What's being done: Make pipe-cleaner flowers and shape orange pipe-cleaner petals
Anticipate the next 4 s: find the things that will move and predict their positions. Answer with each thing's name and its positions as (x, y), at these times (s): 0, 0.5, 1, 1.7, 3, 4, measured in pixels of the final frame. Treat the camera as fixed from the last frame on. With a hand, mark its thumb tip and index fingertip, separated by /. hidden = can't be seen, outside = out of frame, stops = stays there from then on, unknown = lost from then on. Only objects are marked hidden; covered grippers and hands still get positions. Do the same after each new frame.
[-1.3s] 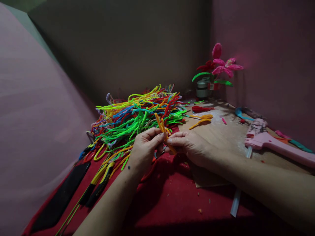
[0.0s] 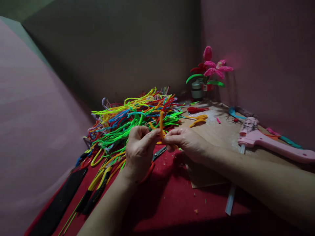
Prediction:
orange pipe-cleaner petal: (161, 131) (161, 139) (160, 151) (162, 137) (164, 143) (160, 144)
left hand: (158, 138)/(161, 132) (160, 148)/(158, 153) (163, 146)/(155, 153) (161, 144)/(159, 149) (160, 146)/(160, 150) (159, 143)/(162, 145)
right hand: (163, 140)/(167, 145) (166, 150)/(168, 155) (168, 148)/(168, 153) (164, 146)/(166, 152) (168, 132)/(167, 135) (163, 149)/(166, 156)

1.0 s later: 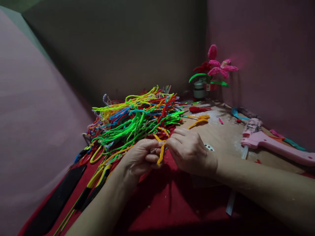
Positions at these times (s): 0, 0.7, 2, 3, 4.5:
orange pipe-cleaner petal: (162, 149) (165, 136) (166, 142) (162, 143) (165, 144)
left hand: (165, 145)/(156, 151) (163, 142)/(161, 148) (162, 145)/(161, 149) (161, 141)/(163, 143) (161, 137)/(160, 141)
right hand: (170, 147)/(170, 152) (166, 145)/(168, 151) (170, 131)/(169, 134) (165, 148)/(167, 155) (163, 149)/(164, 156)

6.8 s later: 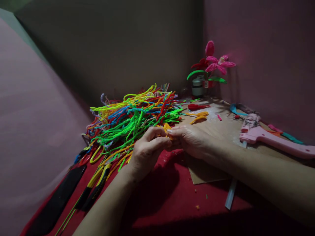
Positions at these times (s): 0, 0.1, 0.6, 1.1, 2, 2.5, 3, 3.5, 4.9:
orange pipe-cleaner petal: (167, 130) (167, 131) (165, 134) (166, 139) (165, 137) (165, 136) (166, 135) (167, 128) (170, 134)
right hand: (167, 135)/(166, 137) (168, 136)/(168, 139) (168, 142)/(171, 144) (169, 146)/(172, 149) (173, 148)/(171, 151) (168, 141)/(171, 144) (168, 142)/(173, 145) (167, 132)/(169, 133) (165, 131)/(170, 138)

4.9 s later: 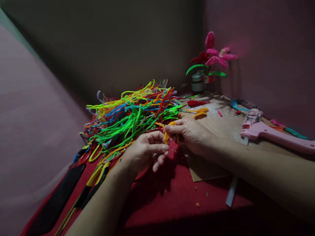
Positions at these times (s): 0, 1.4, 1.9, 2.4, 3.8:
orange pipe-cleaner petal: (168, 131) (162, 124) (163, 125) (162, 125) (162, 130)
left hand: (169, 149)/(167, 145) (163, 135)/(161, 136) (165, 136)/(161, 138) (165, 137)/(162, 137) (165, 142)/(160, 141)
right hand: (163, 128)/(169, 135) (165, 130)/(168, 130) (166, 133)/(168, 133) (166, 132)/(168, 133) (170, 134)/(168, 139)

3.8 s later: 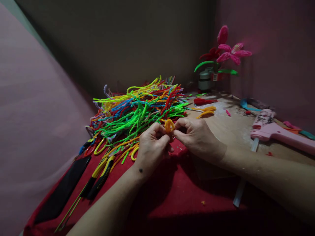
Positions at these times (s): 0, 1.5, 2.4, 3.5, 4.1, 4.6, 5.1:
left hand: (171, 138)/(167, 137) (171, 132)/(171, 133) (171, 134)/(171, 135) (171, 137)/(170, 137) (171, 133)/(171, 134) (171, 132)/(171, 133) (170, 132)/(170, 129)
right hand: (177, 131)/(175, 135) (173, 131)/(175, 135) (174, 131)/(176, 135) (174, 133)/(174, 137) (173, 130)/(174, 137) (172, 131)/(175, 137) (170, 135)/(174, 131)

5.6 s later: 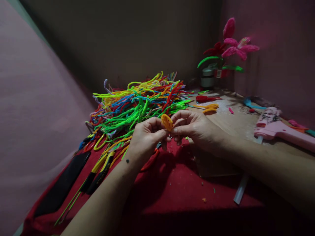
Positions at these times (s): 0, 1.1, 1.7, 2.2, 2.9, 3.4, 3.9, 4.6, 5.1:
orange pipe-cleaner petal: (167, 123) (170, 120) (176, 122) (177, 121) (171, 117) (164, 122) (162, 124) (167, 127) (167, 127)
left hand: (171, 133)/(169, 131) (172, 129)/(171, 131) (172, 131)/(174, 132) (171, 131)/(173, 130) (173, 125)/(170, 127) (170, 126)/(169, 126) (172, 131)/(171, 130) (166, 125)/(165, 126) (168, 127)/(166, 130)
right hand: (170, 132)/(173, 125) (172, 128)/(174, 130) (175, 130)/(176, 131) (175, 128)/(180, 131) (174, 126)/(174, 130) (171, 129)/(172, 134) (172, 131)/(172, 135) (170, 134)/(171, 133) (170, 130)/(171, 128)

